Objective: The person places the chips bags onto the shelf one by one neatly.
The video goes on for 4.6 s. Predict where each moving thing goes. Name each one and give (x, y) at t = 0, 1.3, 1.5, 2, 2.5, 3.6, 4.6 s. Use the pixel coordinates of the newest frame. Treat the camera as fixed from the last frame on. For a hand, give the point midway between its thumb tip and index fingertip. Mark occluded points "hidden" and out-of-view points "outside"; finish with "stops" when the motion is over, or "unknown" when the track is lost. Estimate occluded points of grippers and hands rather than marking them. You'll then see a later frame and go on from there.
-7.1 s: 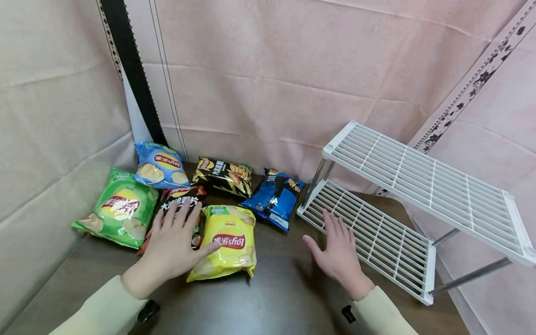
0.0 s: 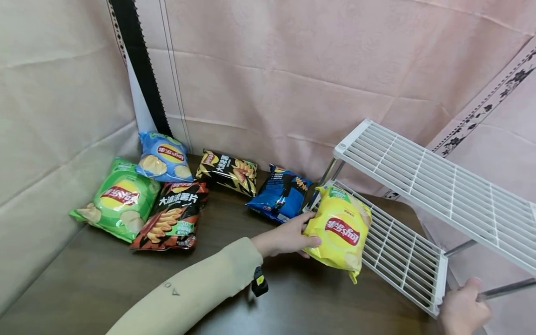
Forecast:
yellow Lay's chips bag: (339, 230) (336, 214) (336, 213) (335, 212) (338, 206) stops
left hand: (319, 227) (315, 216) (310, 213) (325, 222) (329, 218) (300, 211) (291, 211)

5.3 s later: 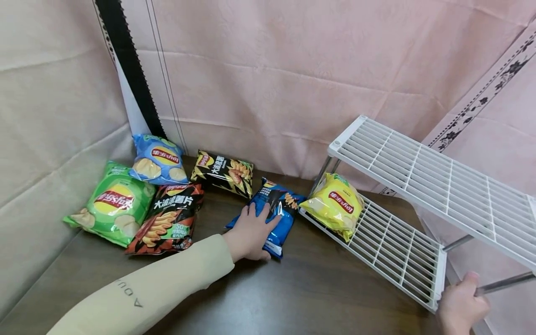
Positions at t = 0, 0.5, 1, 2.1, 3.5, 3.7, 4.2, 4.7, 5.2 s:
dark blue and black chips bag: (268, 214) (265, 212) (263, 211) (263, 204) (380, 242) (384, 242) (379, 253) (379, 254) (390, 235)
left hand: (276, 235) (287, 216) (282, 213) (255, 195) (364, 232) (369, 232) (366, 236) (375, 263) (379, 243)

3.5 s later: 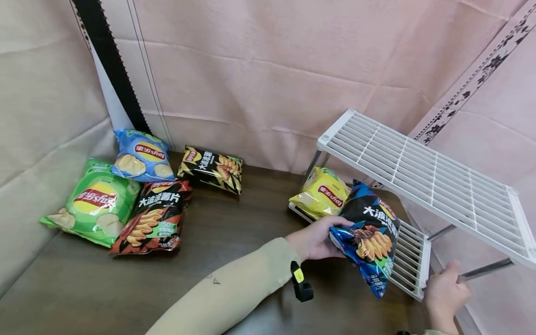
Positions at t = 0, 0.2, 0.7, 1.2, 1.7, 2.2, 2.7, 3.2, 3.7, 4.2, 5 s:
dark blue and black chips bag: (368, 234) (373, 235) (367, 246) (367, 247) (378, 228) (377, 231) stops
left hand: (353, 225) (358, 226) (355, 229) (363, 256) (367, 236) (354, 238) (349, 236) (333, 248) (248, 216) (154, 193) (157, 204)

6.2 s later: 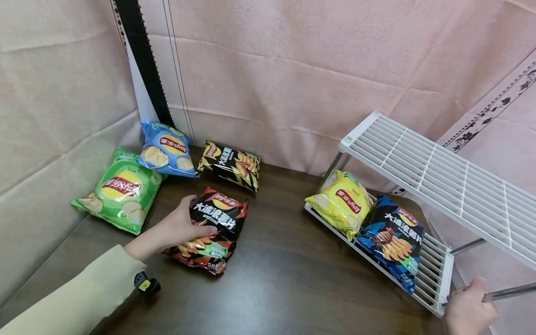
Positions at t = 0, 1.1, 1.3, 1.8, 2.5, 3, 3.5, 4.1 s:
red and black chips bag: (210, 230) (212, 238) (212, 238) (212, 235) (244, 233) (286, 257) (317, 246) (390, 227)
left hand: (202, 209) (203, 231) (205, 231) (202, 223) (232, 224) (264, 240) (297, 238) (371, 226)

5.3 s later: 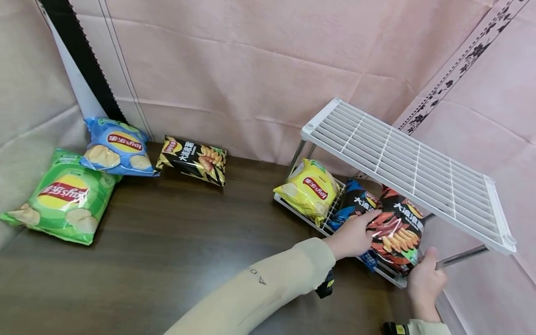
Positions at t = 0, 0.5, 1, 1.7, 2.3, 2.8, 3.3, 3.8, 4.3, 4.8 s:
red and black chips bag: (397, 232) (386, 219) (396, 237) stops
left hand: (375, 220) (363, 211) (377, 237) (299, 226) (210, 187) (180, 174) (184, 167) (187, 164) (190, 170) (186, 173)

